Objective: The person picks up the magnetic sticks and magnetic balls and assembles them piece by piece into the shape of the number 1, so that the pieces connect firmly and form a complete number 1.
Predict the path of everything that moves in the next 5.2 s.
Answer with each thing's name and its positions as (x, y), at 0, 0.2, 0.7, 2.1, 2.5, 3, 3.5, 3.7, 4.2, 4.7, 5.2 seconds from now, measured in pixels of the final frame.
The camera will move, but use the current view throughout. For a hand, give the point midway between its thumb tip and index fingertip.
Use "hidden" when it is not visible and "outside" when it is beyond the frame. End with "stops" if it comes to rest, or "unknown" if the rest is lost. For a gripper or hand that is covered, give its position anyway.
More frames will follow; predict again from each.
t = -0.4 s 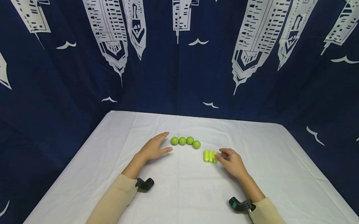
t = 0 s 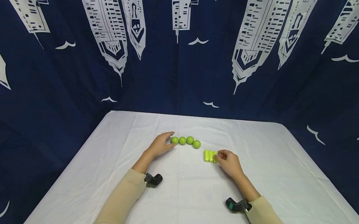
yellow-green magnetic stick: (215, 157) (215, 157) (215, 157) (216, 156) (217, 156) (216, 153) (210, 151) (207, 151) (198, 150) (191, 150) (184, 150)
right hand: (220, 154) (220, 155) (220, 155) (219, 156) (220, 156) (219, 153) (214, 151) (211, 150) (201, 149) (194, 149) (188, 149)

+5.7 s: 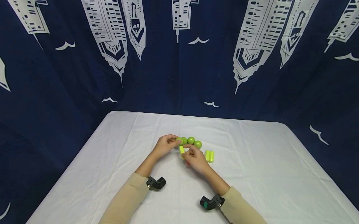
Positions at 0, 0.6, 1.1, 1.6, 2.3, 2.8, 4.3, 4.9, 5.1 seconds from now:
green magnetic ball: (179, 141) (179, 141) (179, 141) (178, 141) (175, 141) (174, 141) (173, 138) stops
yellow-green magnetic stick: (182, 152) (181, 151) (180, 151) (179, 151) (176, 150) (176, 150) (174, 148) stops
left hand: (184, 140) (184, 140) (184, 140) (183, 139) (178, 139) (178, 146) stops

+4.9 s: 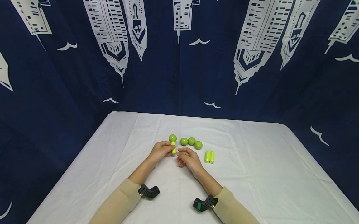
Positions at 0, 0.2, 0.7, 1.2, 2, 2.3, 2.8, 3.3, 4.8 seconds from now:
right hand: (181, 153) (181, 152) (181, 154) (182, 153) (188, 131) (188, 129) (187, 136) (186, 141) (188, 138)

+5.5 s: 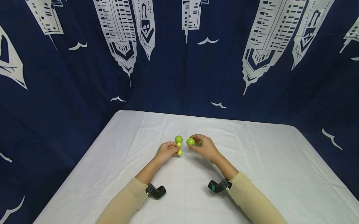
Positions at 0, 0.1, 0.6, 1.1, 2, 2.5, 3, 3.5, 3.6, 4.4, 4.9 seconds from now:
green magnetic ball: (191, 142) (191, 143) (189, 149) (186, 155) (181, 159) (180, 159) (181, 158) (179, 159) (176, 159) (177, 159) (179, 158)
right hand: (193, 142) (193, 143) (191, 149) (189, 156) (184, 160) stops

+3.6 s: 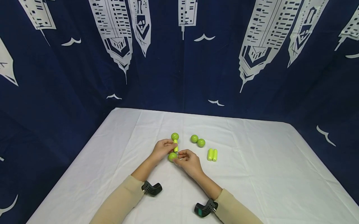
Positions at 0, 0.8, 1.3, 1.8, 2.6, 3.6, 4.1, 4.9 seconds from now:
green magnetic ball: (172, 157) (174, 157) (175, 156) (176, 155) (177, 153) (177, 152) (176, 148) (175, 149)
left hand: (180, 144) (180, 144) (180, 144) (179, 143) (178, 147) (181, 151) (180, 147) (179, 147)
right hand: (180, 157) (177, 158) (179, 157) (179, 157) (180, 154) (180, 153) (181, 152) (189, 146)

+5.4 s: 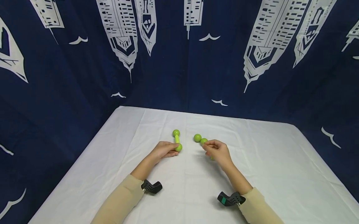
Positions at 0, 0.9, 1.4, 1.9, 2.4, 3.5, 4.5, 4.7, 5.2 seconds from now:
yellow-green magnetic stick: (218, 155) (218, 155) (218, 155) (218, 155) (219, 154) (219, 151) (194, 154) (190, 154) (183, 157)
right hand: (207, 145) (226, 146) (224, 151) (223, 152) (223, 153) (222, 149) (197, 151) (194, 152) (186, 154)

